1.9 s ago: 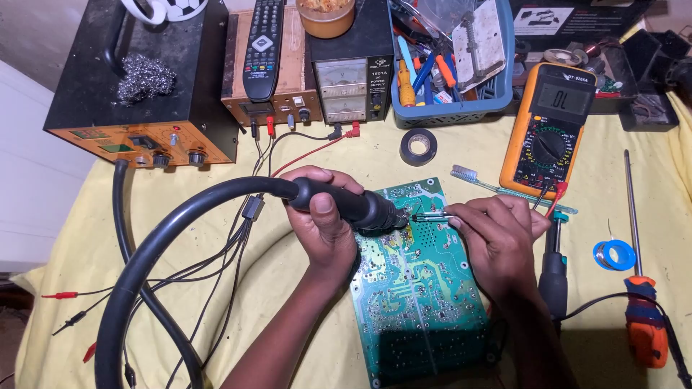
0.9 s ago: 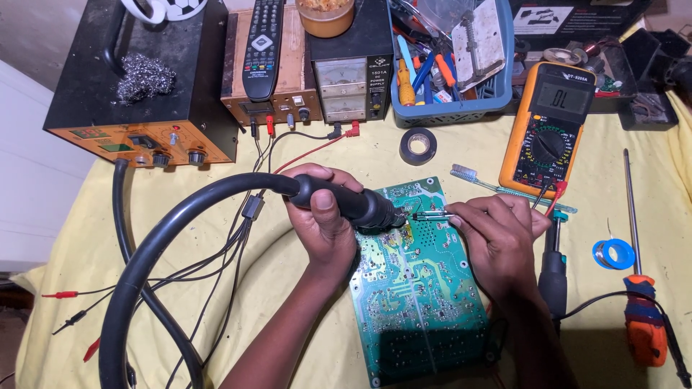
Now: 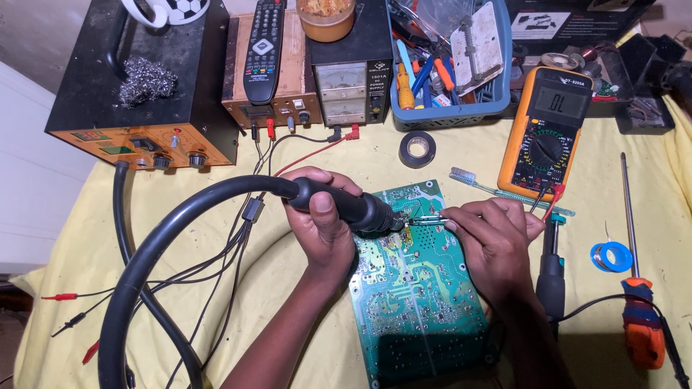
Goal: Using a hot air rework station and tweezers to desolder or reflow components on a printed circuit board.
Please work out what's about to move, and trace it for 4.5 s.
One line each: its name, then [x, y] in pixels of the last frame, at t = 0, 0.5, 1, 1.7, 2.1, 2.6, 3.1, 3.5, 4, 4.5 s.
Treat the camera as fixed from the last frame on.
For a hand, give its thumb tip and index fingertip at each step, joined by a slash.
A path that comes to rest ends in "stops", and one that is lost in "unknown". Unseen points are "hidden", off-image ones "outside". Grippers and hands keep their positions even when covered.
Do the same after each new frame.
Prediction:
left hand: [319, 193]/[324, 176] [309, 190]/[318, 174] [321, 195]/[325, 177] [304, 188]/[311, 172] [304, 191]/[312, 172] [313, 192]/[319, 175] [321, 194]/[324, 177] [311, 190]/[316, 174] [322, 194]/[327, 178] [314, 188]/[318, 174]

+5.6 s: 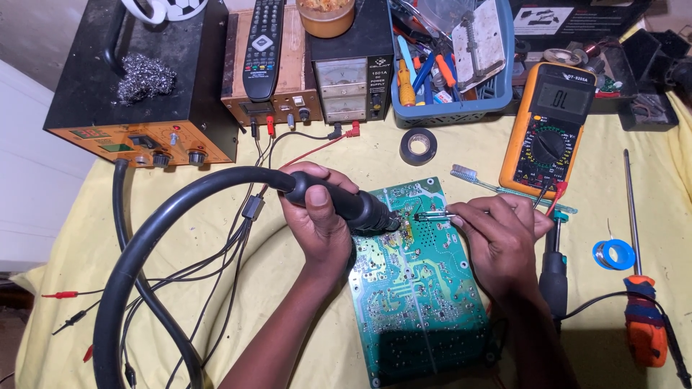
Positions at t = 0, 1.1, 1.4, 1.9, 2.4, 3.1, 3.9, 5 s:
right hand: [458, 214]/[449, 209] [456, 215]/[447, 208] [455, 216]/[446, 209] [453, 216]/[444, 208] [444, 217]/[437, 213] [444, 218]/[437, 215] [444, 217]/[436, 214] [451, 213]/[442, 210]

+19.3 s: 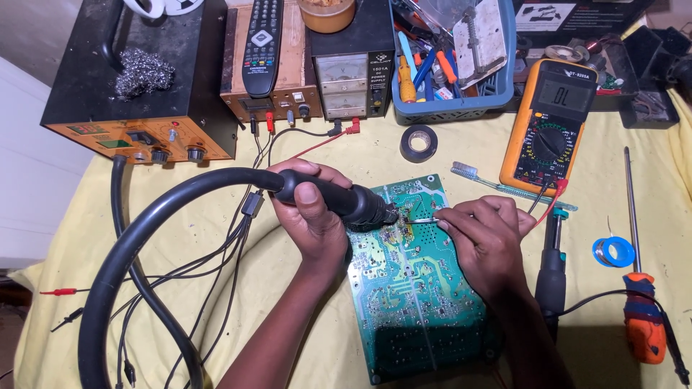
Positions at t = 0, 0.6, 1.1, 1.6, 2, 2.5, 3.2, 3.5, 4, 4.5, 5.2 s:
black hot air gun handpiece: [335, 199] [336, 199] [337, 200] [337, 200] [336, 200] [346, 204] [334, 206] [334, 205] [334, 205] [333, 205] [347, 206]
left hand: [302, 185]/[312, 166] [302, 186]/[312, 167] [304, 186]/[312, 168] [303, 185]/[313, 167] [303, 187]/[313, 167] [315, 191]/[323, 173] [299, 188]/[313, 173] [298, 186]/[313, 171] [298, 185]/[311, 170] [299, 189]/[312, 173] [317, 193]/[325, 176]

